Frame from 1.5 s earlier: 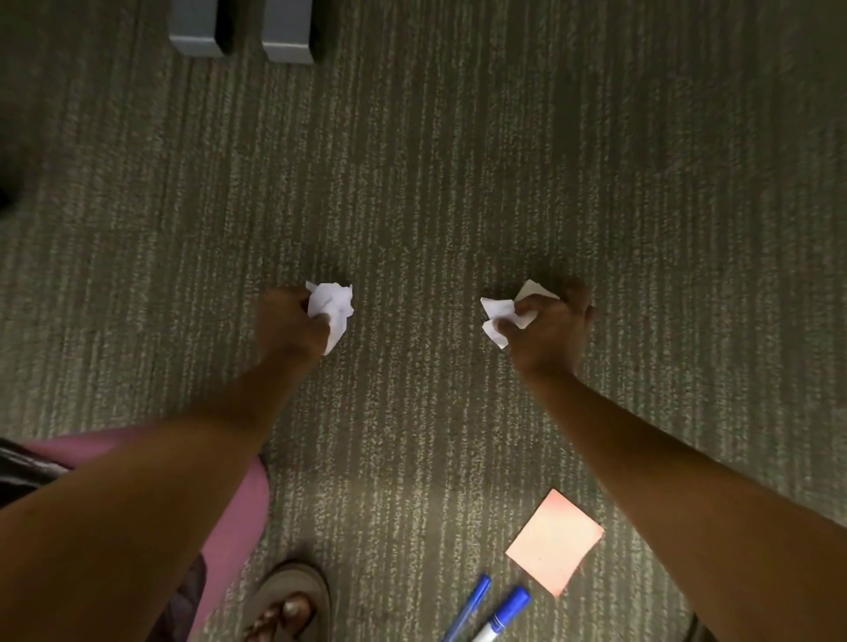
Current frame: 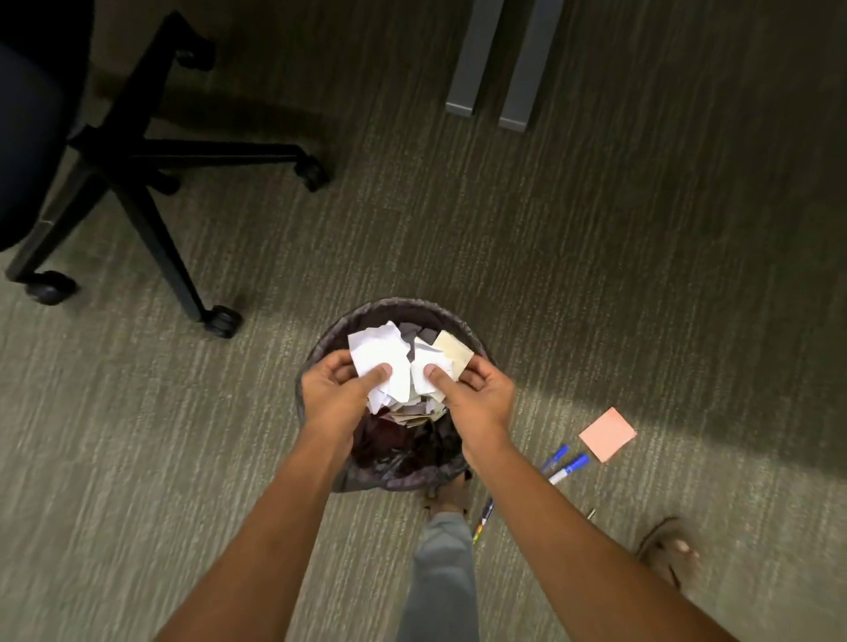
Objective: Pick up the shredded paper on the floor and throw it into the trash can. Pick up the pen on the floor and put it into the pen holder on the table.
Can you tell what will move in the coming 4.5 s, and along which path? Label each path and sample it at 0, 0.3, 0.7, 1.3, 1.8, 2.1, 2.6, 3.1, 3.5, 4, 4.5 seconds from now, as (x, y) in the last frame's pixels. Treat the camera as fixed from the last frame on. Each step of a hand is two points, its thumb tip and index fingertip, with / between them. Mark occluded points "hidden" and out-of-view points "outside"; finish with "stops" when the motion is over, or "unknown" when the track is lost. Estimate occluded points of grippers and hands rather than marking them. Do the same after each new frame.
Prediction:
white paper strip: (371, 351) (374, 377) hidden hidden hidden hidden hidden hidden hidden hidden hidden
crumpled white paper scraps: (386, 365) (392, 384) hidden hidden hidden hidden hidden hidden hidden hidden hidden
beige paper scrap: (453, 351) (424, 369) hidden hidden hidden hidden hidden hidden hidden hidden hidden
small white paper scraps: (429, 367) (440, 382) hidden hidden hidden hidden hidden hidden hidden hidden hidden
multicolored patterned pen: (483, 520) (483, 520) (483, 520) (483, 520) (483, 520) (483, 520) (489, 516) (509, 487) (525, 490) (520, 495) (533, 513)
blue ballpoint pen: (551, 462) (551, 462) (551, 462) (551, 462) (551, 462) (551, 462) (551, 462) (541, 462) (526, 484) (521, 492) (532, 508)
white marker with blue cap: (565, 471) (565, 471) (565, 471) (565, 471) (565, 471) (565, 471) (565, 471) (565, 471) (565, 471) (565, 471) (570, 500)
left hand: (390, 371)/(375, 358) (387, 381)/(363, 389) (472, 377)/(452, 389) (604, 534)/(594, 541) (518, 521)/(520, 521) (502, 533)/(485, 524) (493, 511)/(496, 512) (516, 479)/(511, 463) (530, 481)/(535, 450) (530, 485)/(536, 459) (540, 499)/(548, 473)
right hand: (425, 372)/(442, 359) (424, 380)/(442, 373) (541, 418)/(547, 430) (719, 562)/(737, 580) (621, 539)/(630, 552) (574, 525)/(583, 536) (550, 471)/(555, 474) (549, 465)/(557, 458) (530, 488)/(534, 480) (551, 479)/(560, 480) (581, 496)/(598, 473)

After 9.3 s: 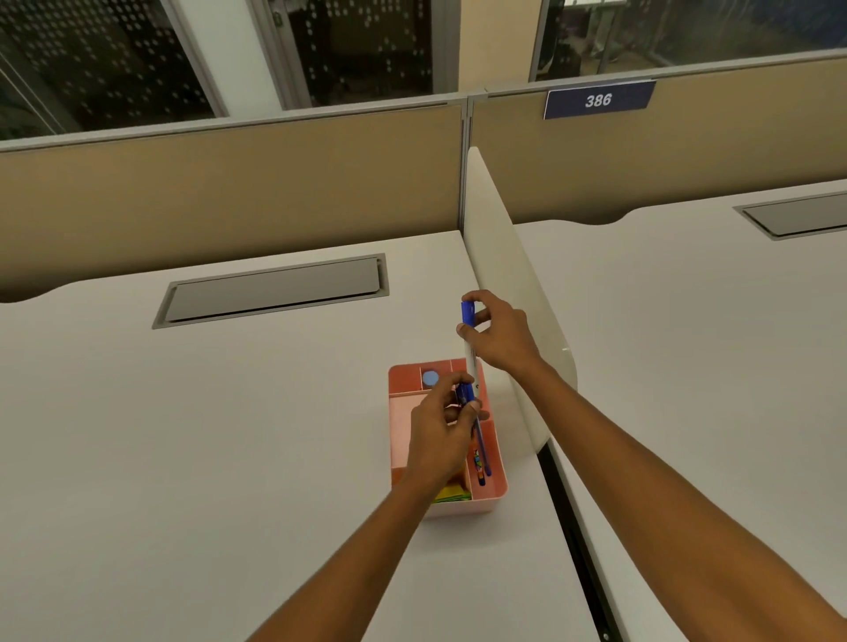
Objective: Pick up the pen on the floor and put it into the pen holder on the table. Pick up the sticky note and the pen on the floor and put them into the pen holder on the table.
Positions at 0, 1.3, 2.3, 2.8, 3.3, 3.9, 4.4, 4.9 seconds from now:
blue ballpoint pen: (479, 430) (483, 447) stops
white marker with blue cap: (470, 347) (463, 393) stops
left hand: (473, 397)/(469, 376) (62, 613)/(92, 626) outside outside outside outside outside outside
right hand: (456, 327)/(463, 300) (149, 553)/(166, 560) outside outside outside outside outside outside

